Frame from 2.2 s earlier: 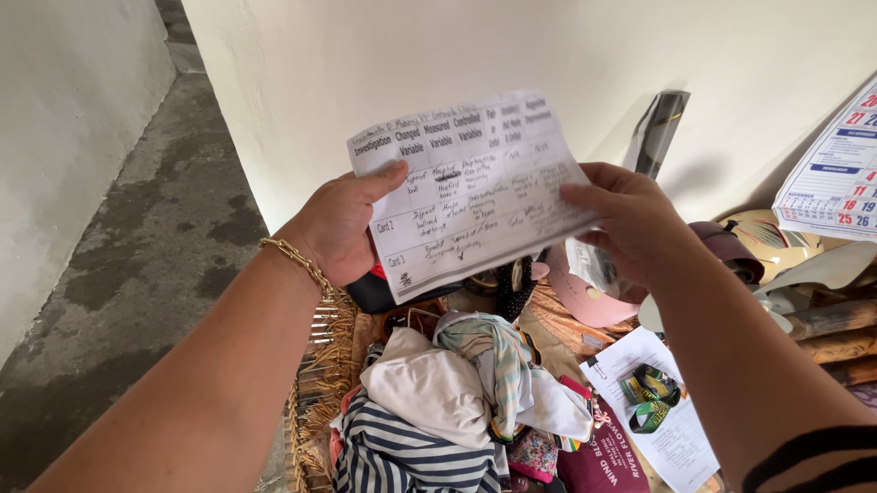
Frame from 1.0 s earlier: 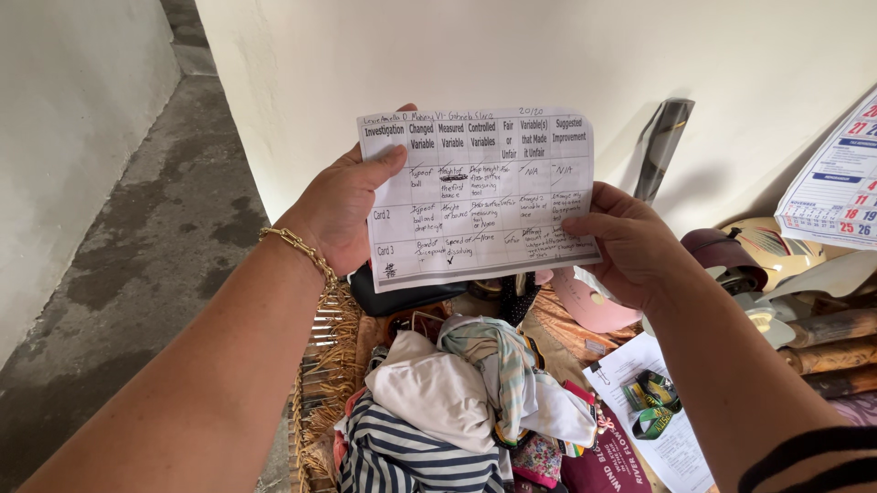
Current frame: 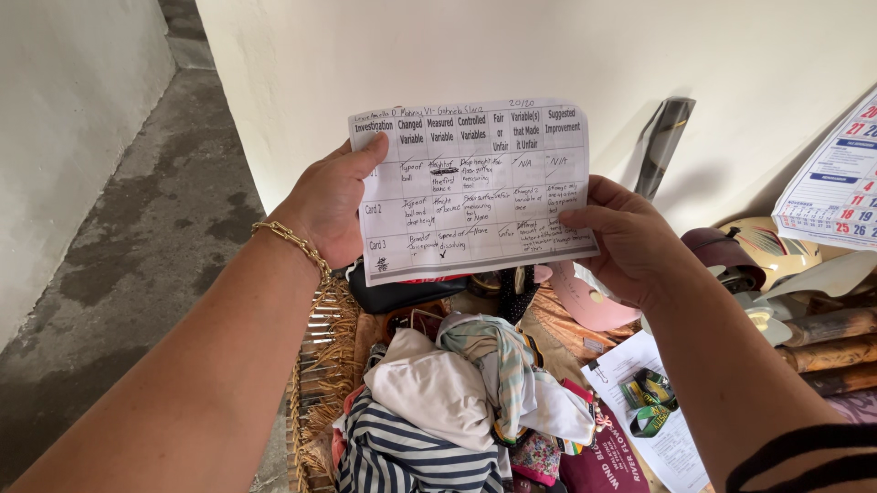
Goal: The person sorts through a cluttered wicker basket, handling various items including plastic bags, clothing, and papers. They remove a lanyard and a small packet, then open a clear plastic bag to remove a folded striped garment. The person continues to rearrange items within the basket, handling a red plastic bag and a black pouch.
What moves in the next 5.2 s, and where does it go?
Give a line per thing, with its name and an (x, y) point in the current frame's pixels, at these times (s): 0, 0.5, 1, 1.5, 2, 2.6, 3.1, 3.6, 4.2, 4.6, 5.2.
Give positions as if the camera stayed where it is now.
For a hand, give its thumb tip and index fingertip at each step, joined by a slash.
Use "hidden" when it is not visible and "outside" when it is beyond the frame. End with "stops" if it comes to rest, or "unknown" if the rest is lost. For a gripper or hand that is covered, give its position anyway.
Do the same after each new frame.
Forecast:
white paper worksheet: (473, 189) (471, 194) (471, 198) (439, 246) (464, 302) (677, 253) (629, 311) (631, 240) (599, 264) (595, 254) (595, 254)
white and clear plastic packet: (593, 262) (593, 262) (593, 262) (593, 262) (593, 262) (593, 262) (672, 220) (645, 258) stops
black polka-dot hair accessory: (518, 293) (518, 293) (518, 293) (518, 293) (518, 293) (518, 293) (518, 293) (518, 293) (518, 293) (508, 278) (535, 233)
left hand: (383, 138)/(412, 138) (381, 142)/(411, 141) (384, 147)/(414, 144) (443, 220)/(477, 252) (476, 291)/(480, 302) (576, 292)/(553, 287) (649, 255)/(650, 263) (647, 242)/(638, 225) (537, 320)/(536, 313) (512, 321)/(491, 301) (548, 245)/(533, 230)
right hand: (567, 211)/(556, 188) (564, 217)/(551, 193) (564, 221)/(552, 196) (455, 287)/(448, 247) (479, 347)/(471, 312) (697, 281)/(710, 277) (617, 341)/(622, 329) (603, 281)/(628, 263) (600, 290)/(608, 280) (590, 306)/(611, 278) (606, 276)/(613, 269)

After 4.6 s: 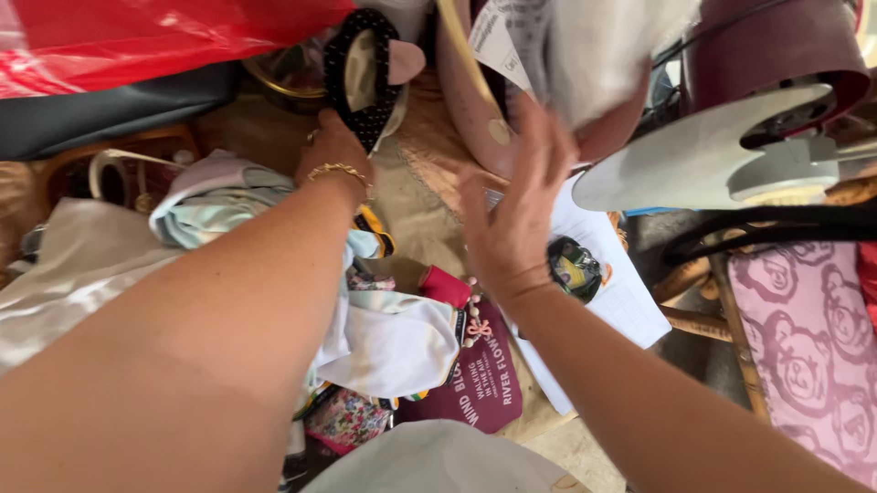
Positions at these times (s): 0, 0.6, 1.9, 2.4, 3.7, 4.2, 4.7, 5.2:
black polka-dot hair accessory: (362, 75) outside (529, 62) hidden (495, 53) stops
small red wallet: (445, 288) (445, 288) (445, 288) (445, 288) (435, 201) (260, 254) (231, 313) hidden
red Shopee plastic mailer bag: (151, 34) (151, 34) (151, 34) (151, 34) (151, 34) (151, 34) (163, 49) (242, 149)
left hand: (366, 163)/(331, 123) (395, 10)/outside (572, 2)/outside (381, 182)/(380, 172) (374, 131)/(409, 163) outside/(3, 124) (84, 137)/(92, 135) outside
right hand: (474, 172)/(523, 113) (522, 97)/(544, 72) (523, 185)/(501, 182) (487, 215)/(499, 193) (433, 219)/(438, 158) (327, 210)/(320, 213) (215, 110)/(232, 169) (277, 216)/(281, 201)

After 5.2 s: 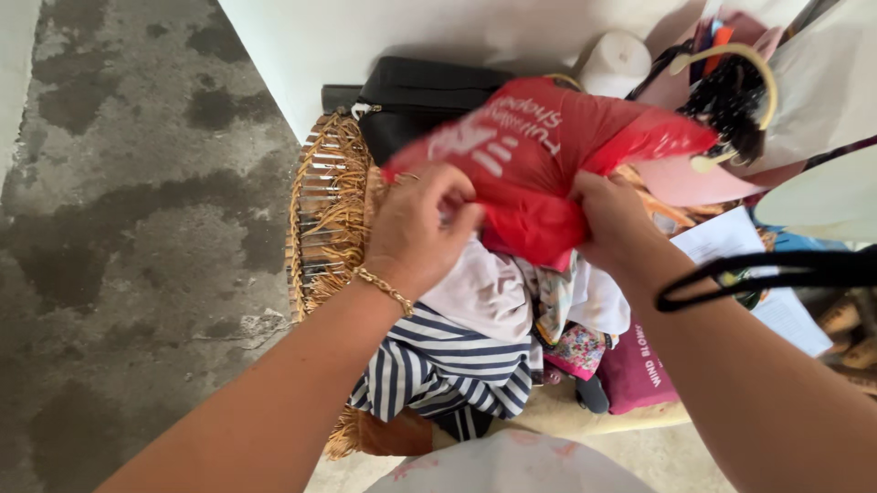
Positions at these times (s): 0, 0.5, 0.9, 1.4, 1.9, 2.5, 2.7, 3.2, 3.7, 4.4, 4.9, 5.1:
red Shopee plastic mailer bag: (541, 157) (565, 256) (608, 275) (600, 293) (579, 287) (590, 293) (584, 297) (588, 301) (575, 294) (582, 296) (577, 321) (610, 317)
black plastic-wrapped parcel: hidden hidden hidden hidden hidden hidden hidden hidden (537, 276) (530, 285) (533, 302) (579, 284)
left hand: (482, 214)/(467, 203) (557, 329)/(563, 287) (569, 269)/(568, 262) (557, 341)/(550, 323) (559, 343)/(557, 320) (563, 356)/(561, 342) (569, 355)/(564, 350) (576, 349)/(556, 347) (480, 344)/(452, 356) (495, 294)/(472, 249) (454, 254)/(466, 240) (489, 238)/(505, 215)
right hand: (577, 193)/(577, 186) (602, 284)/(598, 282) (619, 295)/(634, 260) (574, 330)/(567, 320) (577, 312)/(571, 309) (587, 353)/(567, 327) (586, 350)/(571, 324) (567, 299)/(574, 291) (626, 224)/(630, 224) (573, 234)/(566, 230) (634, 209)/(629, 206) (657, 209)/(656, 194)

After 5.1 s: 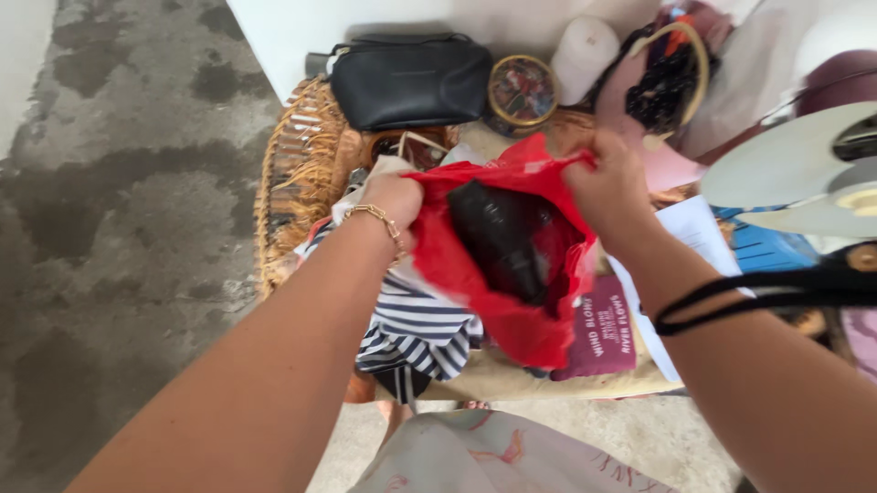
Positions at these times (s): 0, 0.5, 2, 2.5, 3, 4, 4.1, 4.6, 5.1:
red Shopee plastic mailer bag: (504, 253) (620, 266) (373, 162) (399, 287) (247, 296) (204, 344) stops
black plastic-wrapped parcel: (500, 240) (612, 231) (552, 144) (549, 227) (532, 138) (419, 216) (416, 231) (415, 255) (417, 260)
left hand: (417, 193)/(434, 172) (546, 185)/(560, 169) (385, 203)/(369, 196) (290, 173)/(289, 140) (156, 353)/(127, 353) (416, 247)/(380, 224) (419, 272)/(374, 241) (416, 298)/(403, 260) (399, 302)/(393, 279)
right hand: (568, 161)/(569, 147) (632, 207)/(636, 218) outside outside/(685, 79) outside/(719, 9) (405, 312)/(408, 287) (425, 350)/(416, 317) (471, 286)/(475, 246) (475, 289)/(482, 259)

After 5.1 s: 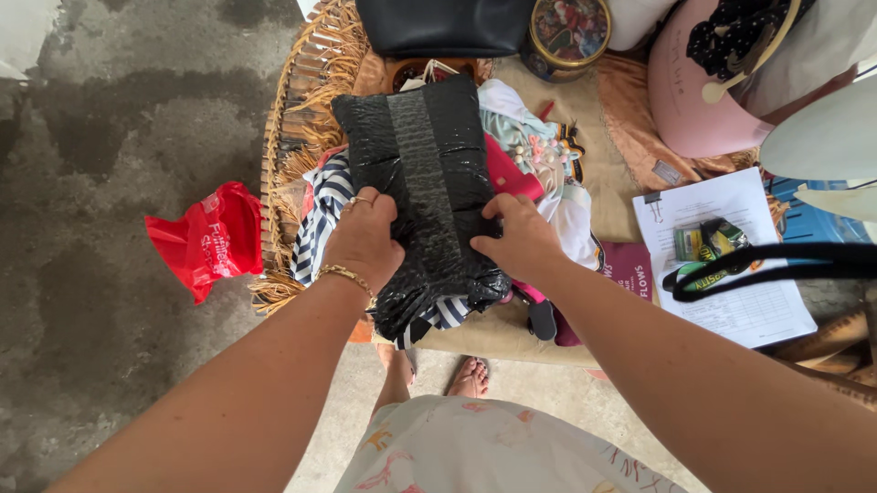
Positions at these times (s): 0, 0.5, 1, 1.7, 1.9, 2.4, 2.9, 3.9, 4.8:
black plastic-wrapped parcel: (422, 203) (429, 196) (438, 157) (508, 142) (534, 23) (507, 170) (512, 178) (443, 203) (433, 179)
left hand: (395, 242)/(393, 217) (399, 245)/(392, 254) (419, 158)/(425, 170) outside (520, 40)/(511, 11) (505, 130)/(518, 85) (536, 152)/(518, 138) (411, 157)/(401, 142) (359, 131)/(352, 135)
right hand: (477, 246)/(491, 216) (469, 246)/(490, 211) (505, 222)/(534, 195) (518, 80)/(516, 54) outside (559, 41)/(543, 85) (556, 52)/(555, 109) (429, 146)/(431, 136) (537, 144)/(539, 141)

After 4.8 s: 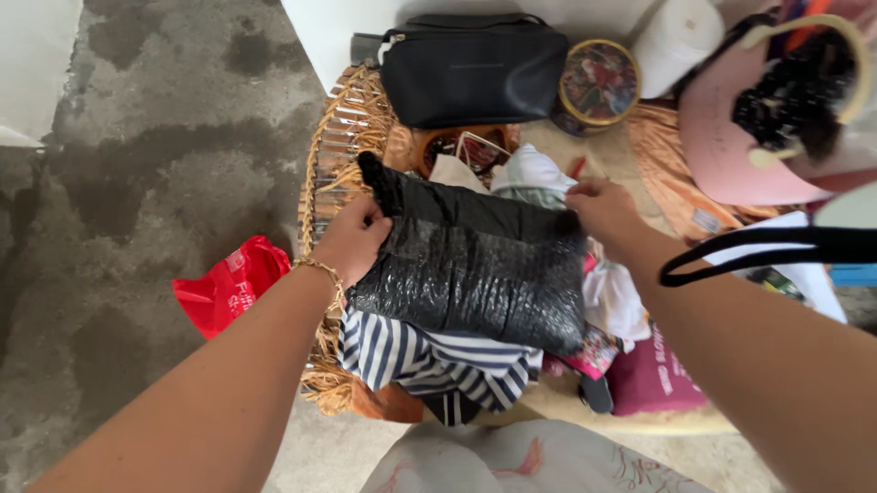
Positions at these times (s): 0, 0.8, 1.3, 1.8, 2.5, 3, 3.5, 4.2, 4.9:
black plastic-wrapped parcel: (469, 260) (473, 271) (473, 267) (469, 265) (454, 268) (454, 262) (503, 251) (531, 272) (525, 291)
small gray razor blade: (706, 220) (706, 220) hidden hidden (699, 211) (658, 212) (660, 203) (643, 310) (604, 352)
left hand: (388, 222)/(381, 224) (382, 214)/(376, 220) (381, 214)/(375, 220) (367, 203)/(366, 208) (353, 201)/(352, 202) (357, 200)/(353, 200) (459, 196)/(447, 203) (542, 209)/(531, 207) (547, 233)/(539, 229)
right hand: (571, 201)/(571, 195) (562, 187)/(559, 182) (568, 178)/(565, 174) (654, 227)/(656, 223) (672, 229)/(677, 225) (644, 225)/(649, 221) (558, 192)/(553, 209) (575, 233)/(587, 230) (562, 270)/(550, 263)

